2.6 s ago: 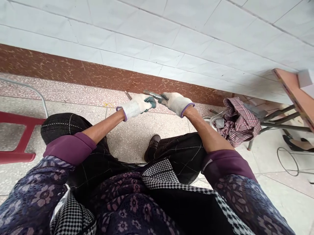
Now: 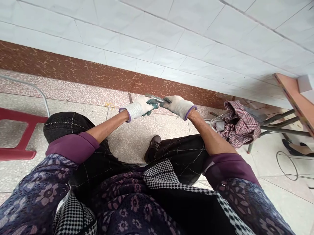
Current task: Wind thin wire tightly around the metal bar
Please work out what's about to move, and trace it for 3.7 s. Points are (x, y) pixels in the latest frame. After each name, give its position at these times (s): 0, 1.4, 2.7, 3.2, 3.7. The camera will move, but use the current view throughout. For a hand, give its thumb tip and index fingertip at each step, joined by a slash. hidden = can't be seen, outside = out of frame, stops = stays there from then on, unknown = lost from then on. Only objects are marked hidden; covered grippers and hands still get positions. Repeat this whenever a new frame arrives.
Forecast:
metal bar wound with thin wire: hidden (155, 97) (152, 115) (150, 115) (153, 121)

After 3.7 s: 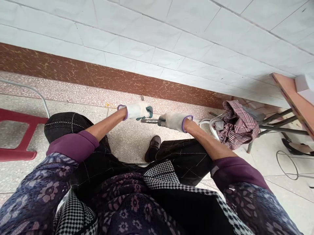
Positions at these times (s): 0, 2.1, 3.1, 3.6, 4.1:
metal bar wound with thin wire: (153, 121) (156, 113) (169, 99) (178, 97) (162, 115)
right hand: (156, 115)/(159, 118) (158, 114)/(163, 116) (174, 106)/(176, 107) (181, 105)/(183, 108) (171, 123)/(170, 124)

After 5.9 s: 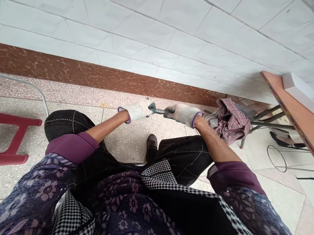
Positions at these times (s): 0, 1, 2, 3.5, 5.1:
metal bar wound with thin wire: (160, 112) (158, 115) hidden (160, 101) (206, 81)
left hand: (152, 116)/(155, 114) (151, 116)/(155, 114) (151, 116)/(154, 115) (155, 111)/(160, 110) (75, 61)/(77, 58)
right hand: (166, 116)/(169, 116) (159, 117)/(164, 118) unknown

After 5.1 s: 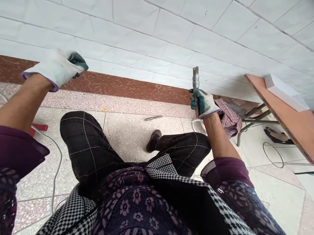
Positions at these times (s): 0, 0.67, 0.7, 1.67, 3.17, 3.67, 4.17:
metal bar wound with thin wire: (196, 84) (202, 77) (203, 75) (170, 81) (154, 99) stops
right hand: (192, 90)/(190, 92) (196, 83)/(194, 86) (197, 81)/(194, 84) (172, 91)/(172, 92) (158, 105)/(155, 109) unknown

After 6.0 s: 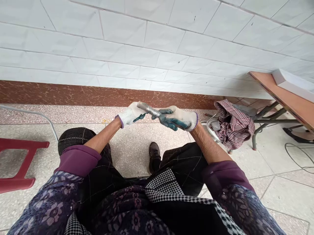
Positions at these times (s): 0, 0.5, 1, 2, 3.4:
metal bar wound with thin wire: (154, 112) (153, 116) (153, 120) (150, 123) (153, 112)
left hand: (148, 111)/(148, 113) (146, 111)/(145, 114) (137, 116)/(139, 115) (148, 122)/(148, 121) (137, 128)/(138, 130)

